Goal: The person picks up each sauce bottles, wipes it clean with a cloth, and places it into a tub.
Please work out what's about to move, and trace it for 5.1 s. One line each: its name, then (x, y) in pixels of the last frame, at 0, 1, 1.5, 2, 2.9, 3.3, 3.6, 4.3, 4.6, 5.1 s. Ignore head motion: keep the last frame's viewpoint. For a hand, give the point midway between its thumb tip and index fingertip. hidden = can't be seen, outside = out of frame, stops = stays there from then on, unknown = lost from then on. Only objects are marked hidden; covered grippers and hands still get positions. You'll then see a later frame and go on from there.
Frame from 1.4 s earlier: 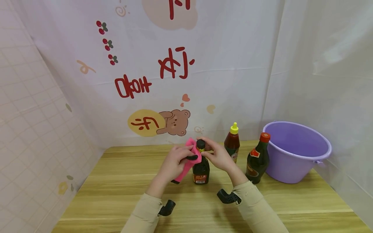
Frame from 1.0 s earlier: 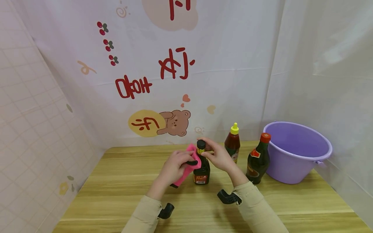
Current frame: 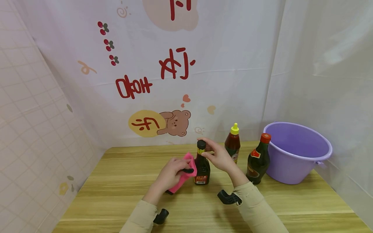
pink cloth: (184, 173) (183, 179) (184, 181) (184, 182) (176, 179) (175, 177) (177, 170) (186, 158) (187, 160) (186, 167)
left hand: (187, 172) (186, 177) (187, 180) (187, 181) (180, 177) (179, 175) (182, 167) (191, 155) (192, 156) (191, 164)

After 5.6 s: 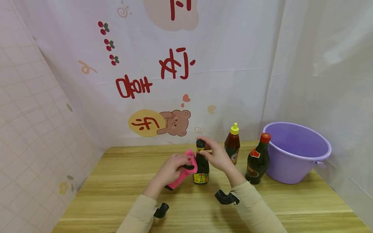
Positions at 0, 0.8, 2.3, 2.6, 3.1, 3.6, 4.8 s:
pink cloth: (184, 170) (181, 176) (182, 157) (185, 158) (186, 162) (185, 168) (181, 174)
left hand: (187, 168) (184, 174) (185, 155) (189, 155) (190, 160) (189, 165) (184, 172)

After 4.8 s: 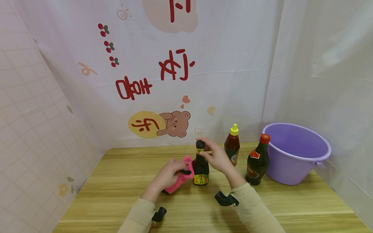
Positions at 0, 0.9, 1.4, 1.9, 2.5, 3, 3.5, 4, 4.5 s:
pink cloth: (181, 175) (183, 182) (182, 182) (177, 179) (177, 180) (183, 183) (194, 185) (199, 190) (200, 192)
dark sauce bottle with black cap: (200, 166) (200, 167) (200, 167) (200, 166) (205, 166) (231, 136) (280, 105) (306, 115) (299, 141)
left hand: (184, 173) (187, 181) (185, 182) (180, 178) (180, 179) (186, 181) (197, 184) (204, 189) (205, 192)
right hand: (199, 146) (199, 147) (198, 146) (199, 148) (208, 147) (238, 109) (298, 71) (319, 85) (308, 120)

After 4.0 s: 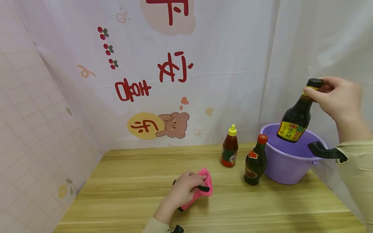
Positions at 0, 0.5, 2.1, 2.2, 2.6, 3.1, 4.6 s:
pink cloth: (198, 190) (199, 192) (200, 192) (200, 192) (198, 192) (197, 191) (189, 183)
dark sauce bottle with black cap: (297, 115) (292, 140) hidden (297, 150) (291, 146) stops
green sauce bottle with red cap: (256, 162) (256, 162) (256, 162) (256, 162) (256, 162) (256, 162) (244, 163)
left hand: (203, 189) (204, 192) (204, 193) (205, 193) (203, 192) (203, 191) (192, 182)
right hand: (314, 86) (304, 120) unknown

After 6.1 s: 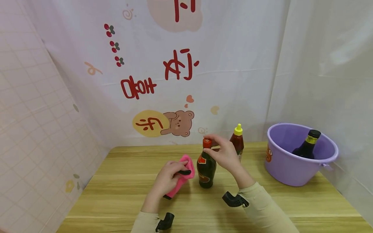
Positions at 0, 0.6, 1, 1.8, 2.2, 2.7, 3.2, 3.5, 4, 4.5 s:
pink cloth: (182, 176) (181, 175) (183, 172) (190, 159) (191, 162) (186, 170) (185, 175) (185, 177) (187, 182) (186, 183)
left hand: (186, 174) (185, 173) (187, 170) (195, 157) (195, 159) (191, 169) (188, 173) (188, 175) (190, 181) (189, 181)

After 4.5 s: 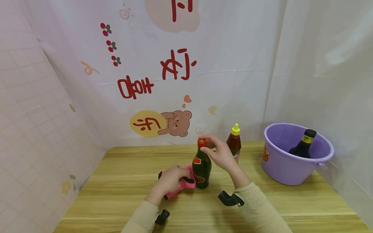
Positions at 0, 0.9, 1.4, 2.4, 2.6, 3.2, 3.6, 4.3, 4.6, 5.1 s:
pink cloth: (184, 183) (188, 158) (189, 161) (183, 174) (182, 176) (185, 183) (187, 186) (181, 180) (177, 176) (179, 162)
left hand: (186, 181) (191, 155) (193, 158) (187, 172) (187, 174) (188, 181) (189, 185) (182, 180) (181, 174) (184, 159)

